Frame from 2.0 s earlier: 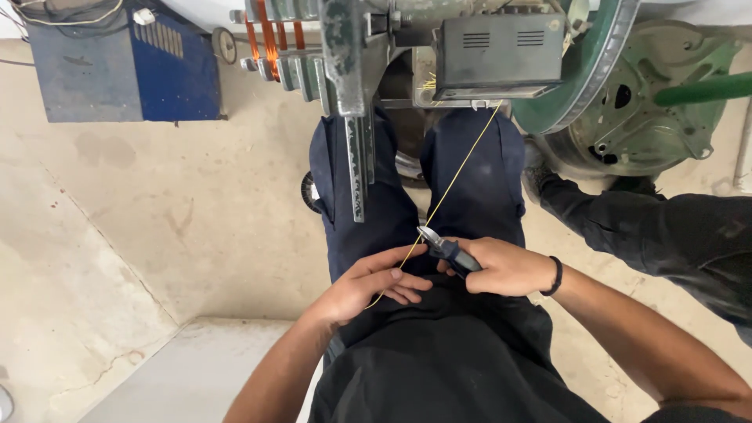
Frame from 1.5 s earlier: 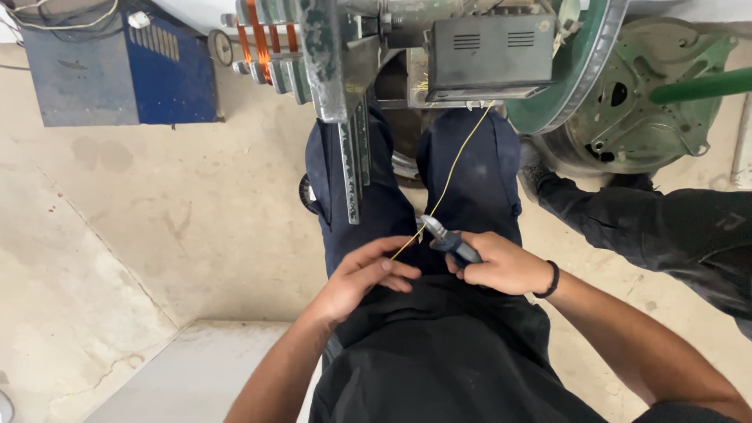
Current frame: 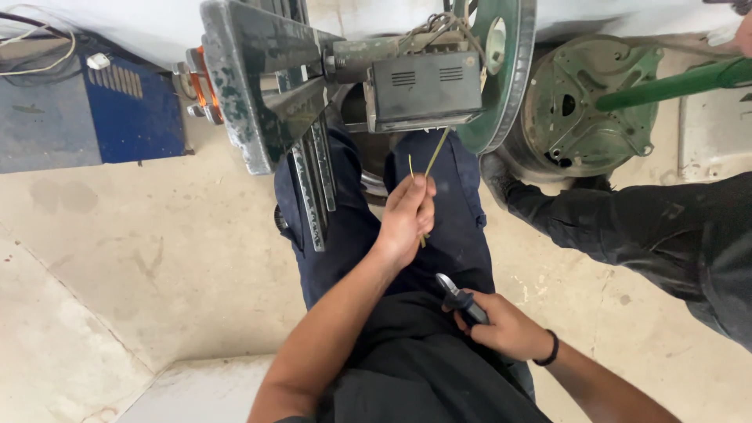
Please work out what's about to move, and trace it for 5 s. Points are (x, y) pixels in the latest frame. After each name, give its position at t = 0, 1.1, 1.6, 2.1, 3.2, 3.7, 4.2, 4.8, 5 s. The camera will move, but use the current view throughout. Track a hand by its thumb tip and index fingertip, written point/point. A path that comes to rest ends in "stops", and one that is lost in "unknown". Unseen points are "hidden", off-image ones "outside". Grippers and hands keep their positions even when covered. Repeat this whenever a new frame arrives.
blue-handled cutting pliers: (462, 301) (481, 218) (502, 178) (569, 67) hidden hidden hidden hidden hidden
curved yellow wire piece: (417, 206) (434, 216) (481, 269) (466, 290) (444, 277) stops
left hand: (420, 177)/(432, 193) (436, 226)/(455, 229) (471, 277)/(478, 276) (477, 294)/(490, 285) (422, 262)/(418, 271) (411, 251)/(416, 248) (404, 244)/(405, 237) (387, 226)/(397, 239) (391, 229)/(398, 237)
right hand: (474, 333)/(447, 314) (490, 243)/(474, 229) (492, 207)/(493, 179) (535, 73)/(559, 47) (441, 244)/(436, 244) (424, 225)/(423, 247) (413, 228)/(415, 246) (411, 236)/(412, 217) (419, 225)/(410, 246)

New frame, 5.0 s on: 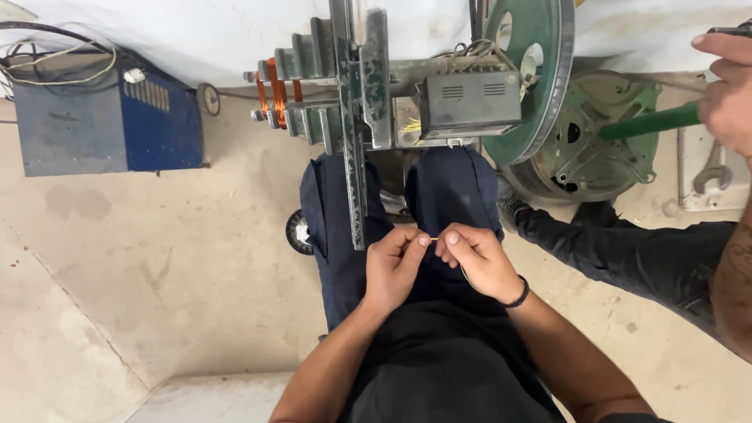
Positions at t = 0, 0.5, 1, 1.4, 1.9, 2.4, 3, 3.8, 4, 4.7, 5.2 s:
left hand: (423, 234)/(429, 241) (423, 233)/(427, 250) (419, 231)/(423, 258) (418, 228)/(421, 256) (418, 232)/(424, 255) (423, 232)/(429, 256) (422, 234)/(430, 245) (431, 255)/(433, 255) (431, 258)/(432, 259) (428, 250)/(428, 255) (433, 252)/(431, 255)
right hand: (448, 231)/(437, 252) (449, 227)/(440, 240) (433, 237)/(428, 242) (436, 234)/(431, 253) (442, 241)/(438, 226) (430, 237)/(427, 241) (432, 245)/(431, 239) (433, 257)/(437, 250) stops

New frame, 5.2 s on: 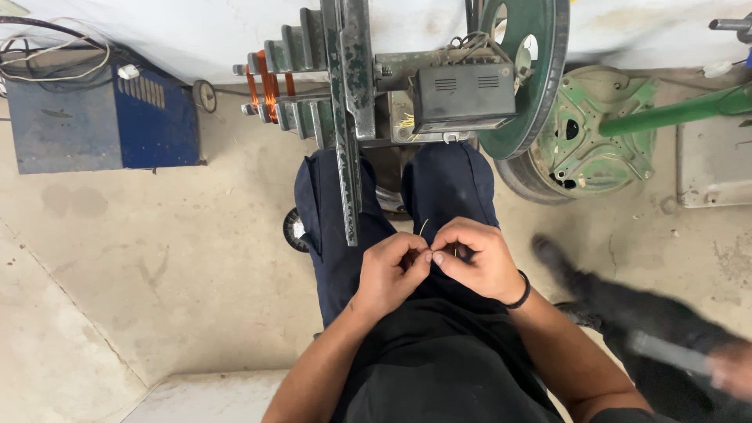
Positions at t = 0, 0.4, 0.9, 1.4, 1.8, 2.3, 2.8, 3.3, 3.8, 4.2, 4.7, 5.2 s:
yellow wire piece: hidden hidden hidden hidden (459, 240) (516, 198) (472, 265) (467, 232) (455, 233) stops
yellow wire piece: hidden hidden hidden hidden hidden (389, 260) (405, 259) (420, 257) (398, 268) (389, 285) (383, 277) (399, 259)
left hand: (429, 250)/(427, 253) (429, 248)/(437, 242) (425, 250)/(430, 247) (430, 252)/(436, 248) (452, 296)/(455, 300) (401, 284)/(403, 291) (467, 272)/(468, 279) (382, 242)/(415, 238) (391, 272)/(408, 262) (333, 266)/(366, 277) (382, 284)/(384, 267) (350, 272)/(350, 271)
right hand: (434, 255)/(433, 250) (436, 251)/(436, 253) (435, 252)/(434, 255) (437, 249)/(434, 249) (466, 213)/(464, 221) (557, 186)/(561, 191) (480, 262)/(475, 255) (508, 225)/(503, 218) (402, 283)/(390, 270) (406, 284)/(404, 298) (390, 278)/(394, 287) (441, 259)/(451, 267)

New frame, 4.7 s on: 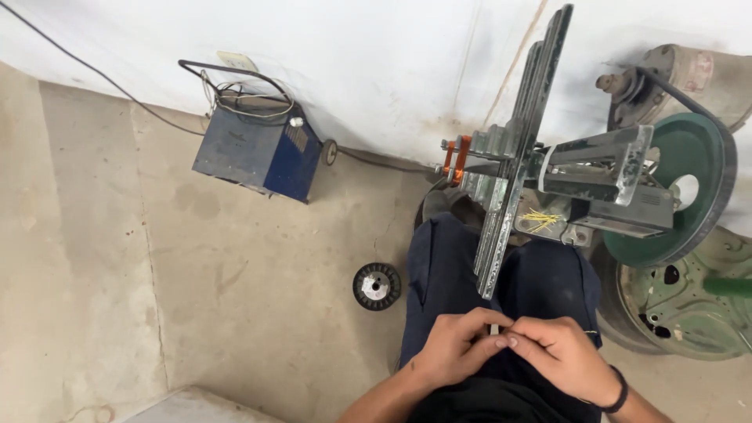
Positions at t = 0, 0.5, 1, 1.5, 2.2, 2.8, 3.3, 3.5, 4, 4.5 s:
yellow wire piece: (503, 335) (519, 325) (512, 320) (659, 112) (468, 143) (455, 162) (455, 162) (447, 168) (439, 172) (450, 156)
left hand: (506, 339)/(510, 324) (478, 318)/(475, 319) (506, 314)/(503, 308) (433, 222)/(434, 225) (422, 161)/(425, 167) (435, 172)/(452, 176) (431, 165)/(448, 153) (437, 170)/(459, 163) (427, 183)/(426, 184) (433, 161)/(437, 168)
right hand: (508, 338)/(507, 350) (557, 340)/(563, 351) (498, 326)/(487, 324) (706, 120)/(703, 109) (467, 144)/(468, 142) (450, 159)/(456, 160) (454, 165)/(463, 161) (455, 166)/(463, 164) (455, 166)/(468, 158) (458, 164)/(474, 150)

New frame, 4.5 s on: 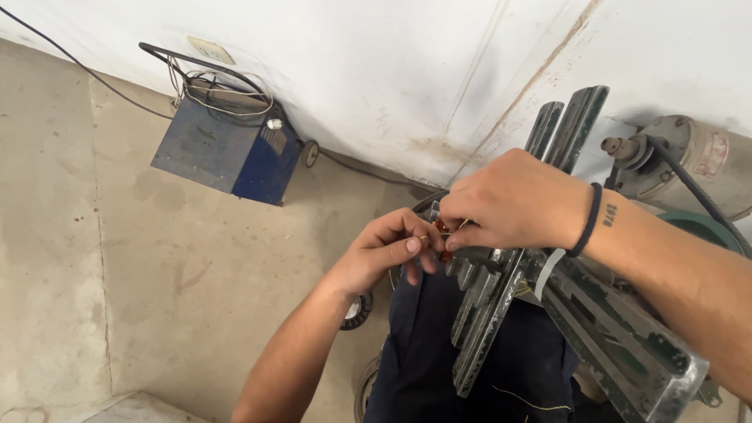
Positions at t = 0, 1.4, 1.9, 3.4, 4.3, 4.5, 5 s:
yellow wire piece: (441, 234) (426, 241) (430, 233) (429, 230) (422, 231) (424, 233) (428, 238)
left hand: (421, 242)/(424, 246) (427, 242)/(423, 230) (420, 239)/(429, 241) (432, 239)/(426, 235) (421, 238)/(419, 234) (418, 242)/(423, 241) (423, 248)/(427, 251)
right hand: (449, 243)/(468, 227) (438, 253)/(449, 249) (436, 231)/(435, 236) (425, 243)/(436, 234) (434, 237)/(445, 232) (435, 232)/(432, 231) (438, 240)/(447, 233)

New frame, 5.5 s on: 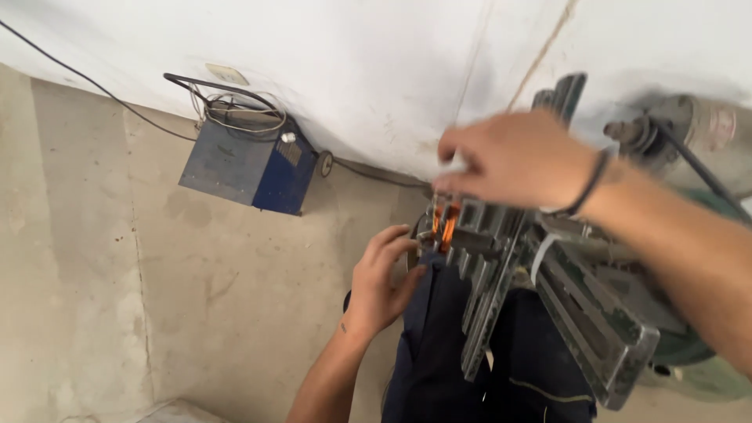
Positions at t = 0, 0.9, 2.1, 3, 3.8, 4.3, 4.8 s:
yellow wire piece: (550, 396) (565, 384) (419, 222) (431, 214) (445, 222) (455, 227) (441, 206)
left hand: (420, 264)/(414, 244) (564, 384)/(562, 354) (406, 232)/(404, 232) (439, 225)/(430, 223) (452, 233)/(461, 232) (454, 230)/(459, 236) (446, 229)/(438, 242)
right hand: (441, 184)/(450, 172) (575, 391)/(577, 384) (511, 252)/(500, 258) (524, 263)/(456, 220) (519, 255)/(477, 221) (513, 279)/(488, 250) unknown

